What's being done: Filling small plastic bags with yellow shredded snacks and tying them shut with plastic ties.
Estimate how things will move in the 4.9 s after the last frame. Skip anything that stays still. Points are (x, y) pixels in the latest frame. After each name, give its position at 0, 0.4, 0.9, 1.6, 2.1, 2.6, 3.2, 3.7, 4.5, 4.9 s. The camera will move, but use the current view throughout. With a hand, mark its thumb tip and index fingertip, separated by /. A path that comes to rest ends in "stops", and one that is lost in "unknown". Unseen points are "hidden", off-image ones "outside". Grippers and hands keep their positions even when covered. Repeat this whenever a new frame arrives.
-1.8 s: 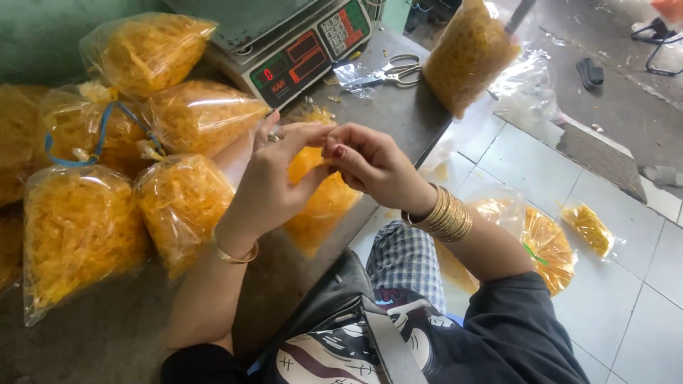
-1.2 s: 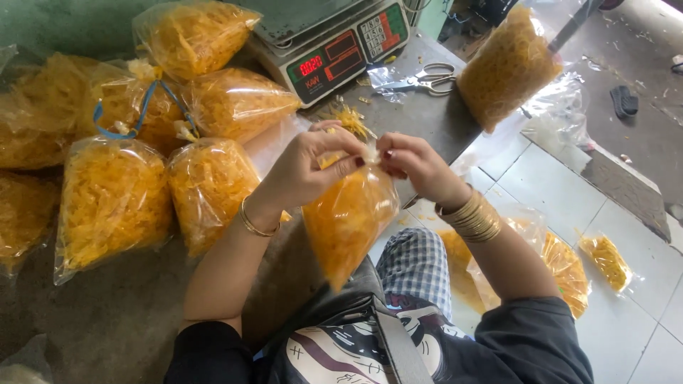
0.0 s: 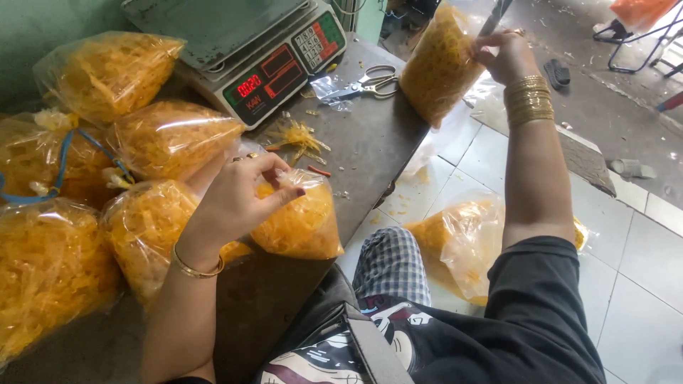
small clear bag of yellow shredded snacks: (299, 219) (300, 216) (297, 208) (296, 200) (323, 280) (314, 255) (150, 272) (171, 234) (190, 224) (193, 221)
bunch of snack bags on a blue plastic string: (101, 181) (101, 181) (101, 181) (101, 181) (101, 181) (101, 181) (101, 181) (101, 181) (25, 192) (13, 197)
left hand: (304, 193)/(289, 182) (295, 182)/(288, 170) (291, 180)/(291, 176) (280, 155)/(284, 152) (280, 196)/(286, 195) (297, 205)/(291, 156) (60, 221)/(41, 260) outside (45, 175)/(43, 169) (51, 179)/(52, 177)
right hand: (475, 53)/(475, 47) (483, 44)/(482, 42) (498, 35)/(493, 34) (306, 168)/(299, 167) (334, 188)/(322, 188) (308, 209)/(294, 209) (166, 230)/(155, 248) (30, 155)/(43, 172) (113, 185)/(119, 173) (87, 185)/(97, 181)

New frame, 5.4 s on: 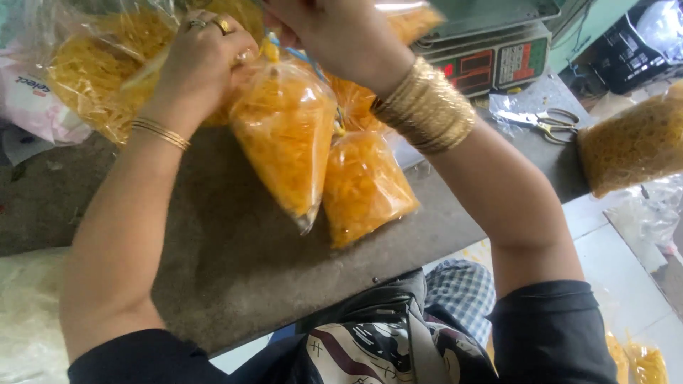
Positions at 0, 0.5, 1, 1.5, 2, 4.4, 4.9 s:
small clear bag of yellow shredded snacks: (365, 187) (365, 187) (379, 172) (379, 164) hidden hidden hidden
bunch of snack bags on a blue plastic string: (299, 112) (360, 153) (286, 196) (276, 197) (256, 159) (295, 82) (284, 74)
left hand: (248, 66)/(253, 53) (254, 87)/(274, 103) (219, 162)/(240, 177) (210, 218)/(218, 233) (205, 205)/(223, 216) unknown
right hand: (276, 0)/(282, 29) (329, 157)/(337, 121) (392, 235)/(382, 223) (363, 225)/(353, 194) (320, 136)/(325, 116) (286, 26)/(296, 44) (297, 45)/(304, 43)

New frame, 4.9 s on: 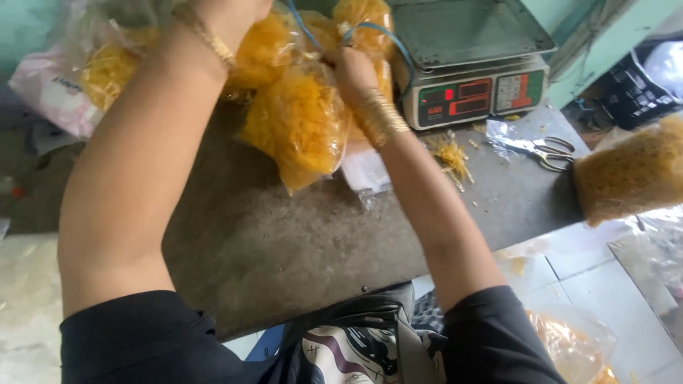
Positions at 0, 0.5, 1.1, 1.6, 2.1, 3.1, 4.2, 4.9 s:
small clear bag of yellow shredded snacks: (110, 75) (134, 100) (59, 113) (399, 243) (406, 229) (431, 318) (464, 260) (444, 228)
right hand: (313, 66)/(319, 64) (419, 149)/(409, 144) (449, 255)/(441, 250) (397, 285)/(445, 207) (413, 304)/(419, 299) outside (517, 263)/(523, 253) (544, 210)/(562, 211)

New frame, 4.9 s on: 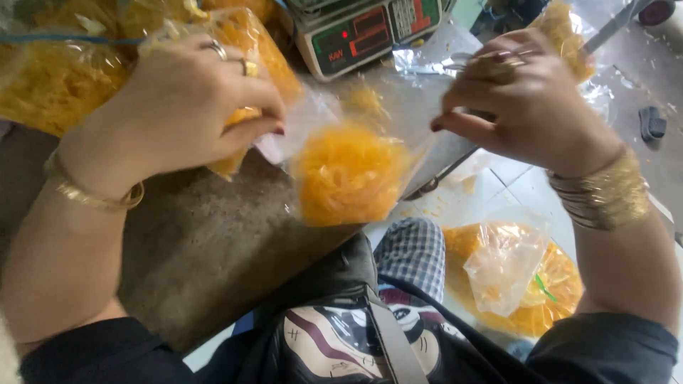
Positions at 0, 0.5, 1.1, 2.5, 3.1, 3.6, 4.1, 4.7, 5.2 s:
small clear bag of yellow shredded snacks: (350, 171) (365, 159) (356, 152) (360, 161) (368, 159) (370, 161) (370, 144) (382, 138) (376, 142)
left hand: (277, 126)/(271, 117) (308, 105)/(295, 99) (302, 115)/(307, 90) (359, 130)/(354, 127) (369, 124)/(379, 116) (381, 142)/(382, 117) (379, 112)/(377, 107) (377, 111)/(382, 107) (377, 115)/(377, 104)
right hand: (431, 123)/(448, 118) (456, 91)/(472, 89) (447, 109)/(431, 87) (396, 134)/(395, 123) (379, 134)/(374, 129) (380, 131)/(382, 103) (609, 35)/(604, 25) (628, 54)/(615, 60) (588, 55)/(595, 56)

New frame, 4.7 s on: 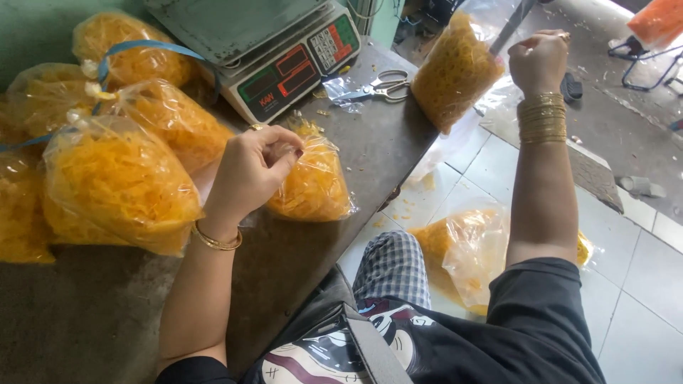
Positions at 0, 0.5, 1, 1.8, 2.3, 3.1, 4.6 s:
small clear bag of yellow shredded snacks: (312, 179) (307, 184) (300, 187) (292, 195) (293, 203) (293, 179) (324, 139)
left hand: (299, 155)/(304, 150) (302, 158)/(298, 147) (296, 163)/(297, 153) (291, 158)/(292, 152) (292, 156)/(300, 142) (279, 166)/(289, 159) (263, 168)/(252, 163)
right hand: (518, 46)/(509, 53) (486, 52)/(492, 52) (486, 52)/(488, 52) (515, 47)/(511, 48) (312, 147)/(302, 147) (334, 177)/(313, 196) (285, 244)/(273, 206)

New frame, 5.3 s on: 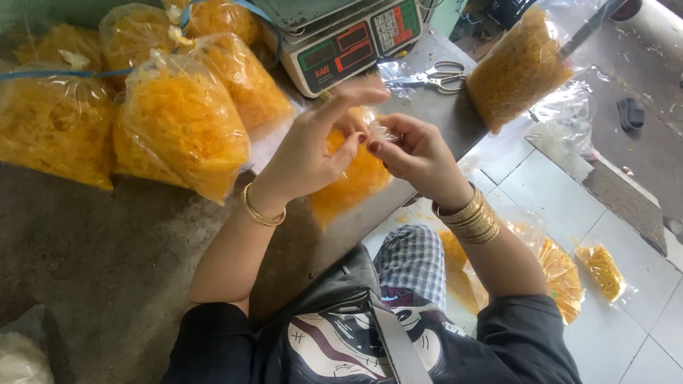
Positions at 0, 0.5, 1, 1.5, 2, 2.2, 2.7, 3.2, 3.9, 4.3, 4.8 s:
small clear bag of yellow shredded snacks: (347, 176) (353, 190) (346, 203) (362, 200) (358, 191) (356, 184) (349, 170) (352, 166) (354, 165) (350, 163) (345, 168)
left hand: (363, 138)/(385, 95) (378, 134)/(377, 131) (378, 153)/(384, 152) (381, 149)/(389, 157) (382, 140)/(383, 139) (371, 125)/(380, 125) (361, 143)/(351, 136) (361, 135)/(362, 124) (365, 139)/(367, 131) (363, 136)/(364, 127) (363, 145)/(369, 132)
right hand: (371, 149)/(365, 129) (391, 143)/(376, 126) (395, 137)/(382, 141) (397, 153)/(384, 159) (390, 139)/(380, 133) (383, 146)/(373, 126) (599, 58)/(589, 53) (557, 67)/(564, 64) (562, 62)/(562, 62) (586, 50)/(585, 59) (435, 107)/(426, 108)

